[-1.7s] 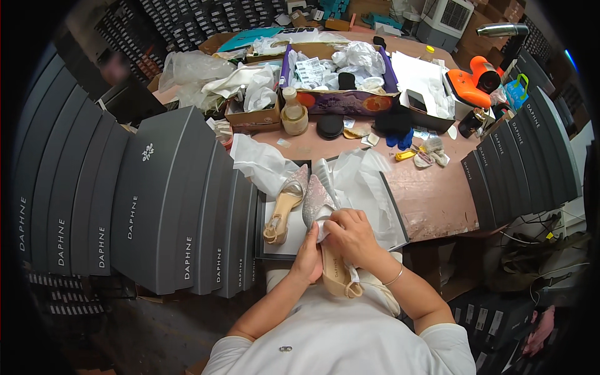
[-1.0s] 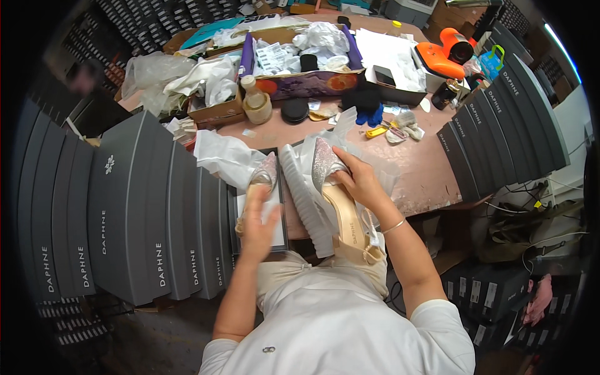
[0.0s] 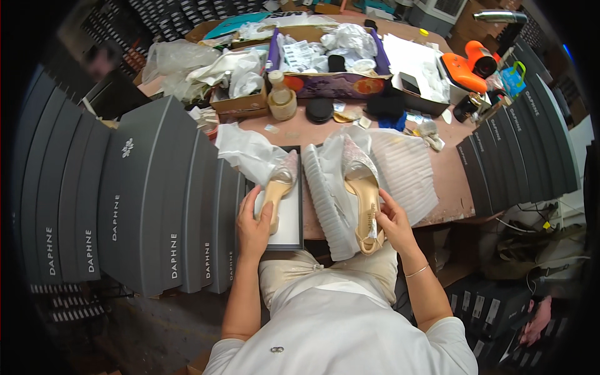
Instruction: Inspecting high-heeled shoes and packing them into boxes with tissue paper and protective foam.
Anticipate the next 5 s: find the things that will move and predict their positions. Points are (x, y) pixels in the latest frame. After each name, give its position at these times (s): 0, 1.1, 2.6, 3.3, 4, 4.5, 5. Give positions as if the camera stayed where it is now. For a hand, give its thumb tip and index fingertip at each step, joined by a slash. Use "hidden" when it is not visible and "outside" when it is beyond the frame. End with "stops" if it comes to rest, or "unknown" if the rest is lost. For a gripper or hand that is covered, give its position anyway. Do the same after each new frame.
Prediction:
glittery high-heeled shoe: (363, 194) (354, 294) (349, 290) (350, 290) (333, 242) (339, 220) (365, 183)
left hand: (272, 206)/(262, 190) (355, 289)/(340, 282) (359, 283)/(342, 277) (363, 280)/(346, 279) (314, 253)/(305, 242) (344, 241)/(342, 227) (258, 203)/(253, 196)
right hand: (373, 213)/(375, 191) (358, 292)/(363, 287) (375, 267)/(361, 284) (368, 281)/(362, 286) (362, 258)/(353, 252) (356, 253)/(351, 240) (381, 206)/(377, 195)

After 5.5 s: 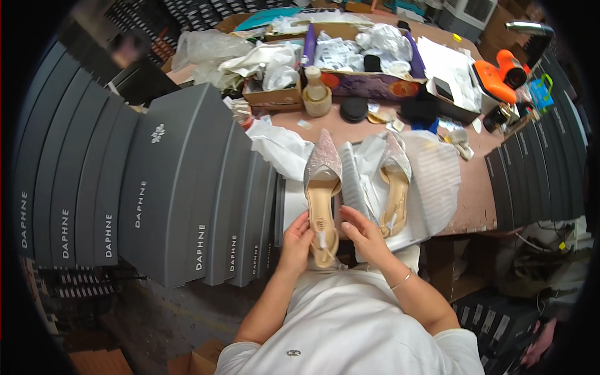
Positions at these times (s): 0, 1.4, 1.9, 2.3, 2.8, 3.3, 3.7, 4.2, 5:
glittery high-heeled shoe: (322, 199) (367, 294) (368, 291) (368, 293) (367, 292) (368, 292) (372, 291) (369, 261) (310, 195)
left hand: (316, 225)/(315, 210) (371, 294)/(357, 281) (374, 290)/(357, 281) (374, 293)/(361, 283) (377, 290)/(362, 282) (381, 296)/(365, 284) (387, 291)/(366, 283) (312, 238)/(315, 221) (307, 211)/(312, 209)
right hand: (344, 226)/(340, 213) (377, 293)/(382, 291) (396, 273)/(384, 281) (404, 277)/(390, 286) (409, 275)/(391, 283) (410, 276)/(391, 286) (402, 278)/(389, 286) (402, 277)/(389, 275) (398, 204)/(404, 189)

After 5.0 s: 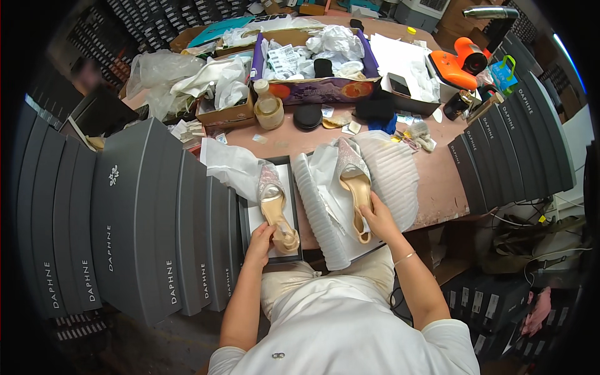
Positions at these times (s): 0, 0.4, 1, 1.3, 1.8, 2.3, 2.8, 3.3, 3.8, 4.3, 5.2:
glittery high-heeled shoe: (357, 189) (352, 200) (348, 210) (342, 211) (343, 214) (421, 182) (423, 188) stops
glittery high-heeled shoe: (275, 208) (300, 211) (301, 220) (302, 222) (303, 226) (304, 228) (370, 211) (415, 214) (423, 224) (358, 232) (345, 273)
white tissue bag: (328, 173) (328, 173) (328, 173) (328, 173) (328, 173) (328, 173) (328, 173) (344, 187) (341, 136) (304, 166) (337, 183)
left hand: (273, 225)/(278, 221) (289, 234)/(301, 224) (268, 246)/(304, 232) (276, 244)/(302, 233) (299, 246)/(305, 234) (293, 231)/(318, 221) (311, 220)/(312, 203) (329, 163)/(322, 164) (329, 130)/(319, 128) (294, 201)/(299, 182) (294, 189)/(297, 178)
right hand: (363, 206)/(367, 190) (365, 232)/(364, 204) (369, 249)/(356, 216) (349, 249)/(352, 217) (347, 249)/(357, 217) (424, 192)/(430, 178) (368, 262)/(369, 213) (424, 260)/(404, 219) (448, 267)/(405, 237) (368, 266)/(350, 219) (349, 291)/(336, 242)

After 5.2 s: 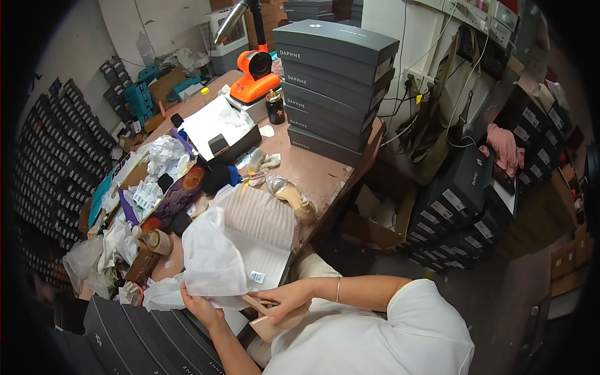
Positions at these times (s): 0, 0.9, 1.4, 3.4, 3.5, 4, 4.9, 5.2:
glittery high-heeled shoe: (264, 311) (248, 280) (216, 317) hidden hidden hidden hidden hidden
white tissue bag: (216, 258) (218, 268) (197, 309) (226, 265) (236, 277) (238, 273) (222, 275) (222, 275)
white tissue bag: (164, 294) (164, 294) (164, 294) (164, 294) (164, 294) (164, 294) (167, 279) (190, 288)
ribbed white foam sheet: (258, 223) (258, 223) (258, 223) (243, 230) (231, 241) (239, 248) (243, 237) (243, 237)
left hand: (194, 284)/(190, 275) (269, 315)/(265, 303) (210, 337)/(218, 321) (249, 271)/(240, 268) (256, 266)/(249, 264) (258, 276)/(239, 256) (154, 285)/(153, 280) (181, 307)/(180, 304)
right hand: (271, 322)/(245, 295) (236, 276)/(226, 263) (245, 340)/(218, 321) (245, 250)/(236, 239) (252, 258)/(241, 241) (268, 237)/(266, 223) (298, 222)/(291, 197) (310, 213)/(305, 200)

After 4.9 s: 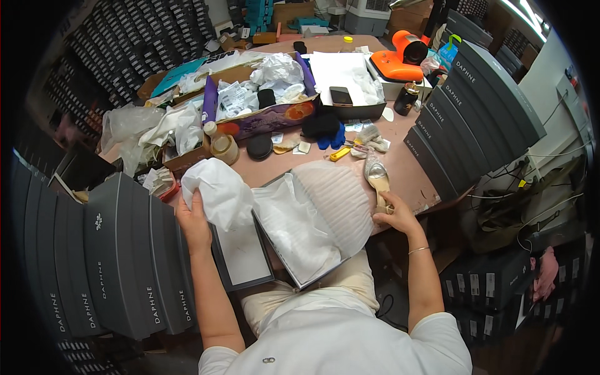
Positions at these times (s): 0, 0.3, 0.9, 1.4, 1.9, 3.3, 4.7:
glittery high-heeled shoe: (381, 187) (383, 185) (331, 206) (302, 222) (250, 245) (270, 276) (306, 236)
white tissue bag: (218, 192) (225, 212) (229, 221) (227, 224) (242, 213) (220, 248) (256, 211)
left hand: (202, 191)/(203, 185) (210, 223)/(209, 218) (212, 238)/(216, 231) (261, 246)/(250, 229) (242, 238)/(256, 231) (225, 284)/(215, 271) (276, 264)/(278, 247)
right hand: (376, 217)/(383, 191) (389, 216)/(391, 201) (385, 225)/(362, 217) (346, 251)/(327, 235) (301, 307)/(292, 254) (295, 267)/(287, 269) (327, 233)/(305, 225)

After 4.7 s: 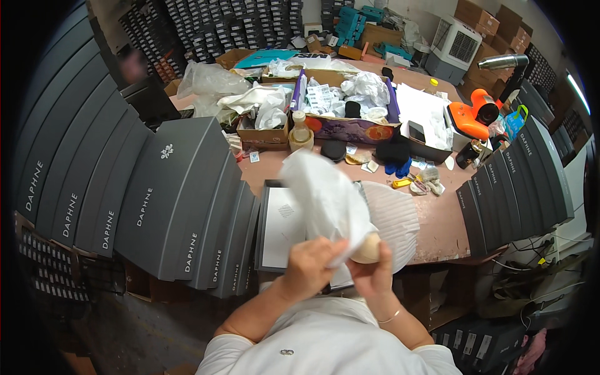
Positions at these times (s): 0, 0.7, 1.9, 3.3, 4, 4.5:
white tissue bag: (326, 202) (365, 214) (339, 220) hidden hidden hidden
gray shoebox base: (356, 225) (356, 225) (356, 225) (349, 234) (348, 242) (577, 171)
gray Daphne shoebox lid: (284, 226) (284, 226) (284, 226) (348, 229) (347, 239) hidden
left hand: (333, 254)/(345, 237) (326, 278)/(327, 244) (357, 221)/(338, 206) (320, 240)/(316, 233) (319, 247)/(321, 244) (565, 156)/(557, 153)
right hand: (382, 241)/(361, 229) (355, 241)/(347, 222) (349, 250)/(358, 226) (368, 228)/(371, 231) (365, 241)/(368, 229) unknown

